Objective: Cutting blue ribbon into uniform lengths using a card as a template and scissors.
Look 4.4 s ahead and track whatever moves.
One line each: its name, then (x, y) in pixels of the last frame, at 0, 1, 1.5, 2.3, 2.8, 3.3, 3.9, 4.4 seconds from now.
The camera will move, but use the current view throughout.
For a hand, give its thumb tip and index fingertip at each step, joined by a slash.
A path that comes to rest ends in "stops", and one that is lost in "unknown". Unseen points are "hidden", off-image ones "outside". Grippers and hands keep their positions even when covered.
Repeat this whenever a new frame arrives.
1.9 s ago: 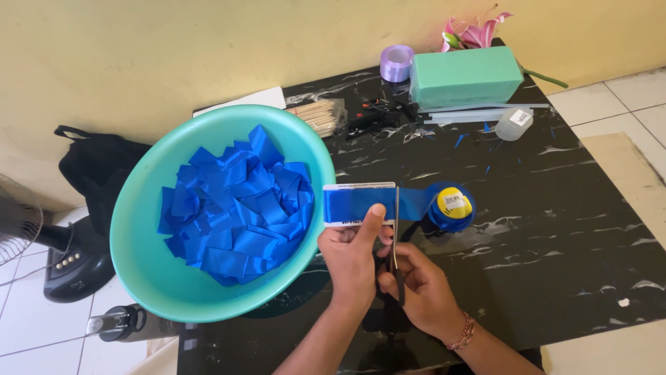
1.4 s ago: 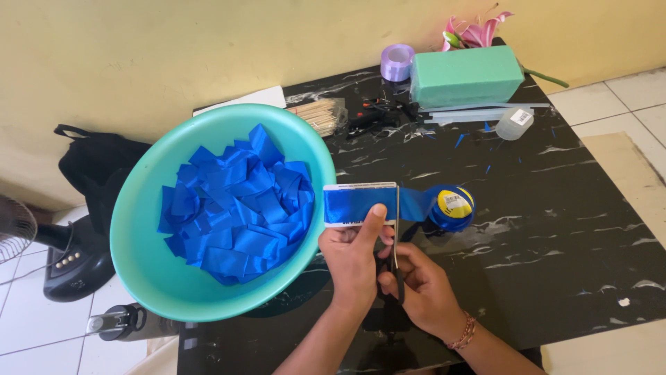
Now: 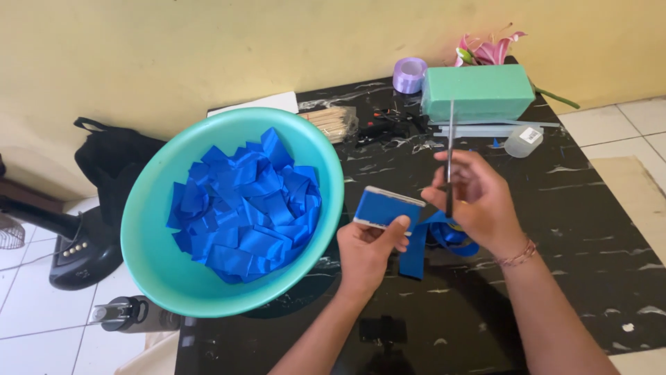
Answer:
white template card: (389, 211) (400, 229) (395, 225) (396, 230) (394, 242) stops
black-handled scissors: (450, 161) (447, 173) (447, 181) (441, 188) (426, 209) stops
cut length of blue ribbon: (388, 211) (400, 228) (395, 225) (396, 230) (394, 242) stops
left hand: (407, 222)/(402, 229) (403, 247)/(397, 252) (400, 242)/(396, 246) (400, 247)/(394, 250) (395, 262)/(389, 265) stops
right hand: (419, 196)/(435, 156) (471, 192)/(456, 159) (473, 202)/(456, 170) (468, 210)/(447, 179) (455, 228)/(426, 198) (455, 233)/(425, 205) (457, 228)/(428, 204) (457, 227)/(429, 205)

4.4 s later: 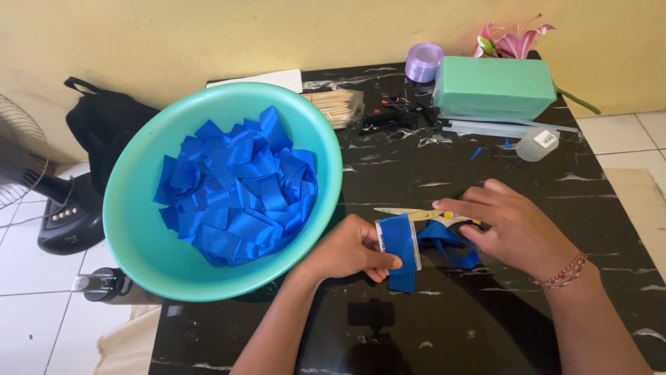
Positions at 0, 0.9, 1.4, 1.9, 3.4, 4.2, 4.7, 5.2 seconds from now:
white template card: (398, 244) (396, 244) (395, 243) (397, 234) (400, 237) (400, 227) (418, 219) (402, 216)
black-handled scissors: (435, 216) (435, 220) (436, 221) (483, 178) (492, 218) stops
cut length of blue ribbon: (398, 243) (396, 243) (395, 242) (397, 233) (431, 230) hidden hidden hidden
left hand: (396, 266)/(391, 265) (393, 265)/(387, 265) (393, 263)/(388, 264) (396, 252)/(386, 256) (407, 250)/(404, 249) (389, 228)/(406, 208) (381, 237)/(394, 187) (392, 216)/(391, 203)
right hand: (465, 231)/(438, 205) (464, 234)/(439, 211) (466, 234)/(441, 214) (493, 207)/(494, 175) (426, 231)/(426, 229) (390, 172)/(387, 155) (430, 193)/(428, 166) (593, 223)/(573, 195)

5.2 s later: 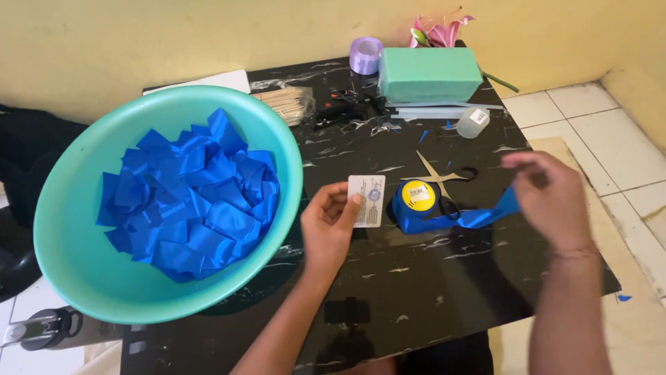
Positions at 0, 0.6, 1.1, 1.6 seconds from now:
right hand: (524, 183)/(506, 161) (553, 244)/(545, 244) (443, 175)/(423, 142) (411, 189)/(429, 198)

